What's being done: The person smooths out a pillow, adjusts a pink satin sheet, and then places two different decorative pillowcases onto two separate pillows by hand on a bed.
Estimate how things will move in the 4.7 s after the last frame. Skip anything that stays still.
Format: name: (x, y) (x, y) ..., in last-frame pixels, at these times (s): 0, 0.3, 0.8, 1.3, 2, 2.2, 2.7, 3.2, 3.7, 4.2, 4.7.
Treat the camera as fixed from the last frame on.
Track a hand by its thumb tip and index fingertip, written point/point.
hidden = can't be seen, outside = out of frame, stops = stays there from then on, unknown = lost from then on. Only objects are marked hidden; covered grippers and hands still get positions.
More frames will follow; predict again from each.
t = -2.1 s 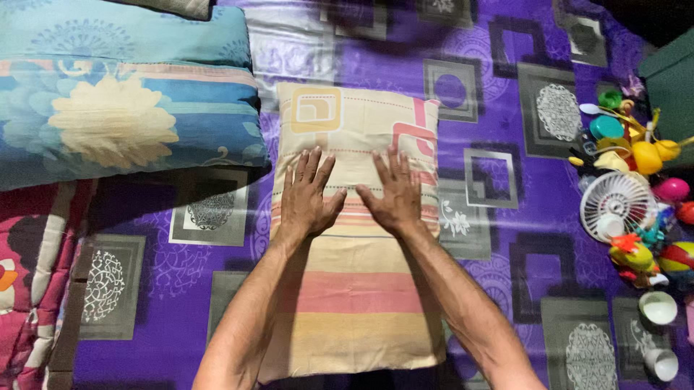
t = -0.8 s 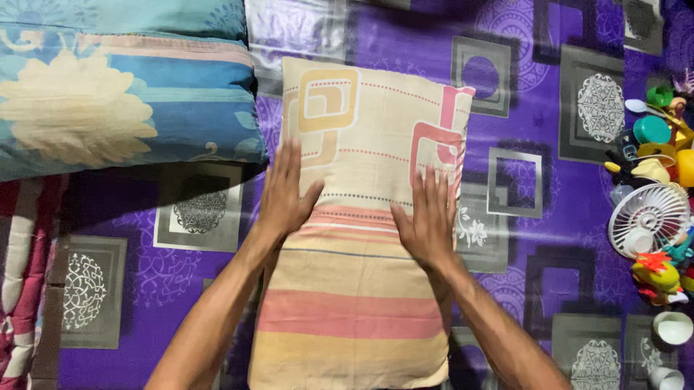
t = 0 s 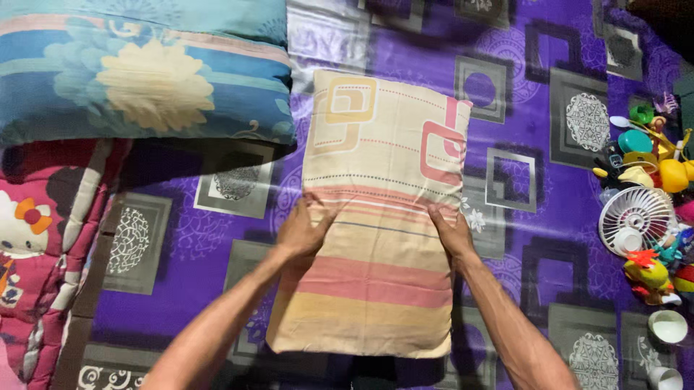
cream pillow with pink and yellow stripes: (374, 217) (389, 207) (357, 199) stops
pink satin sheet: (7, 374) (7, 374) (7, 374) (7, 374) (7, 374) (7, 374) outside outside outside outside outside
left hand: (333, 209)/(317, 190) (338, 187)/(317, 172) (288, 195)/(265, 159) (106, 309)/(72, 274) (11, 375)/outside (17, 362)/outside (1, 341)/(2, 329) (16, 365)/(17, 350) outside/(79, 384) outside outside
right hand: (429, 207)/(448, 205) (457, 197)/(460, 200) (361, 183)/(382, 142) (158, 247)/(171, 208) (86, 328)/(71, 303) (65, 322)/(45, 300) (16, 329)/outside (4, 320)/outside (71, 365)/(61, 361) outside outside

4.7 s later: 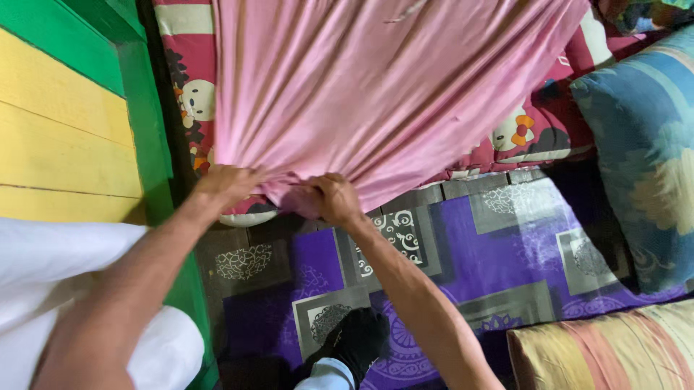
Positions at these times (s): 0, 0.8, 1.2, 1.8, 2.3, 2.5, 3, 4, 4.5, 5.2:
pink satin sheet: (369, 81) (362, 91) (347, 77) (374, 46) (377, 71) (373, 68) (393, 67) (418, 68) (414, 68) (408, 81)
left hand: (249, 174)/(259, 165) (377, 158)/(378, 149) (429, 139)/(427, 133) (459, 148)/(451, 147) (481, 210)/(477, 209) (475, 210)/(477, 206) (405, 189)/(397, 174) (309, 88)/(317, 79) (254, 91)/(253, 92) (194, 105)/(189, 101)
right hand: (310, 189)/(307, 185) (489, 167)/(492, 149) (476, 157)/(480, 139) (480, 140)/(485, 129) (504, 204)/(504, 204) (504, 201)/(506, 197) (448, 185)/(445, 170) (365, 127)/(368, 115) (356, 124)/(362, 110) (369, 130)/(370, 110)

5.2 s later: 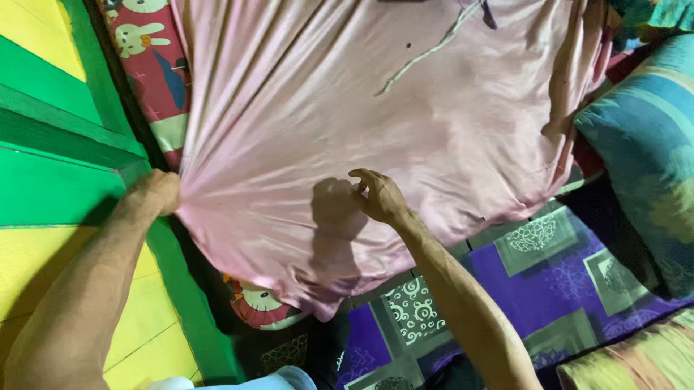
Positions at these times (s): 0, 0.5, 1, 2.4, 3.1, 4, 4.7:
cream pillow with pink and yellow stripes: (645, 358) (645, 358) (645, 358) (645, 358) (645, 358) (645, 358) outside
pink satin sheet: (385, 130) (366, 130) (357, 127) (321, 135) (415, 147) stops
left hand: (184, 195)/(178, 191) (322, 229)/(317, 210) (318, 277)/(308, 282) (469, 218)/(483, 194) (502, 231)/(516, 207) (655, 358)/(682, 339) outside/(675, 350)
right hand: (355, 194)/(353, 174) (405, 233)/(401, 216) (402, 247)/(405, 249) (526, 193)/(530, 188) (562, 254)/(573, 239) outside outside

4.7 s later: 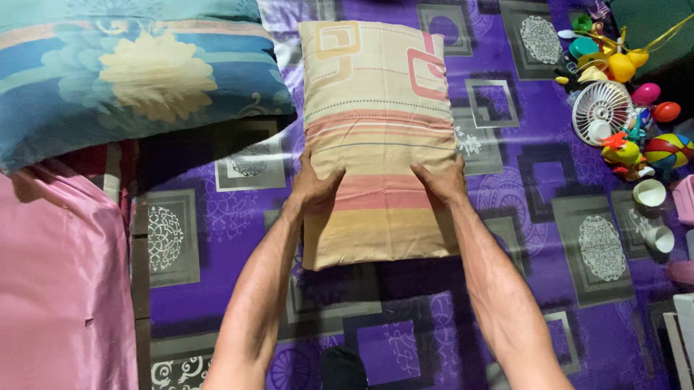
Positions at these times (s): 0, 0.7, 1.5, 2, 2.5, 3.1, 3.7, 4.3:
cream pillow with pink and yellow stripes: (380, 141) (354, 194) (323, 201) (154, 201) (21, 261) outside outside outside
left hand: (341, 170)/(306, 147) (296, 211)/(275, 191) (222, 221)/(216, 181) outside outside outside outside outside
right hand: (414, 168)/(460, 155) (406, 209)/(412, 213) (393, 191)/(395, 160) (195, 190)/(189, 174) outside outside outside outside

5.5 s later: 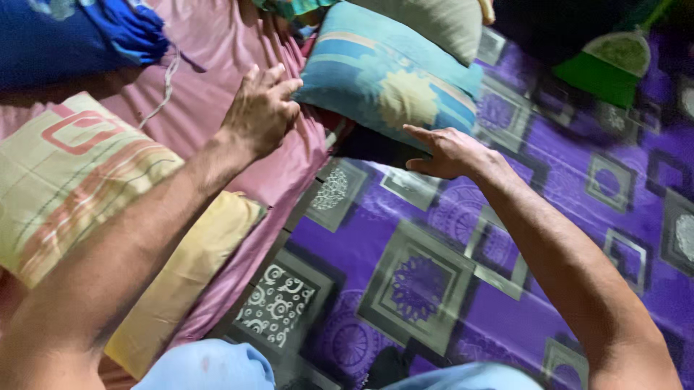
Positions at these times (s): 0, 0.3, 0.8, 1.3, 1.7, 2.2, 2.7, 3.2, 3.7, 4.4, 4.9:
blue pillow with a cream flower: (393, 81) (393, 81) (393, 81) (393, 81) (393, 81) (387, 72) (435, 80) (507, 173) stops
green, yellow and blue floral pillowcase: (295, 9) (295, 9) (295, 9) (295, 9) (295, 9) (295, 9) (295, 9) (295, 9) (295, 9) (295, 9) outside
left hand: (291, 116)/(286, 119) (324, 102)/(331, 96) (364, 97)/(358, 79) (343, 91)/(353, 65) (350, 98)/(360, 64) (349, 87)/(363, 74) (407, 60)/(415, 54) (468, 175)/(479, 161) (397, 81)/(402, 64) (304, 30)/outside (326, 30)/(325, 23)
right hand: (409, 169)/(406, 124) (434, 177)/(432, 130) (444, 146)/(456, 112) (407, 118)/(421, 90) (397, 138)/(409, 99) (406, 130)/(415, 109) (477, 109)/(484, 92) (537, 217)/(541, 208) (446, 99)/(448, 87) (352, 47)/(354, 37) (378, 52)/(382, 45)

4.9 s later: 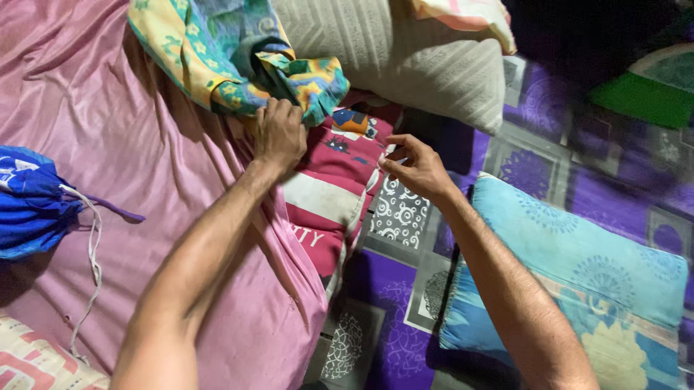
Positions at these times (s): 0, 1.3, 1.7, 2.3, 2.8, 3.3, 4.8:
blue pillow with a cream flower: (575, 292) (575, 292) (584, 314) (649, 337) (693, 379) stops
green, yellow and blue floral pillowcase: (239, 60) (430, 224) (413, 211) (408, 216) (424, 224) (437, 240) (499, 335)
left hand: (302, 125)/(299, 115) (459, 281)/(467, 246) (443, 269)/(456, 244) (422, 264)/(405, 237) (442, 239)/(437, 233) (466, 223)/(461, 228) (436, 249)/(439, 248)
right hand: (383, 161)/(386, 142) (503, 320)/(524, 304) (496, 322)/(490, 304) (576, 337)/(577, 335) (486, 293)/(499, 265) (503, 280)/(489, 261) (568, 267)/(549, 272)

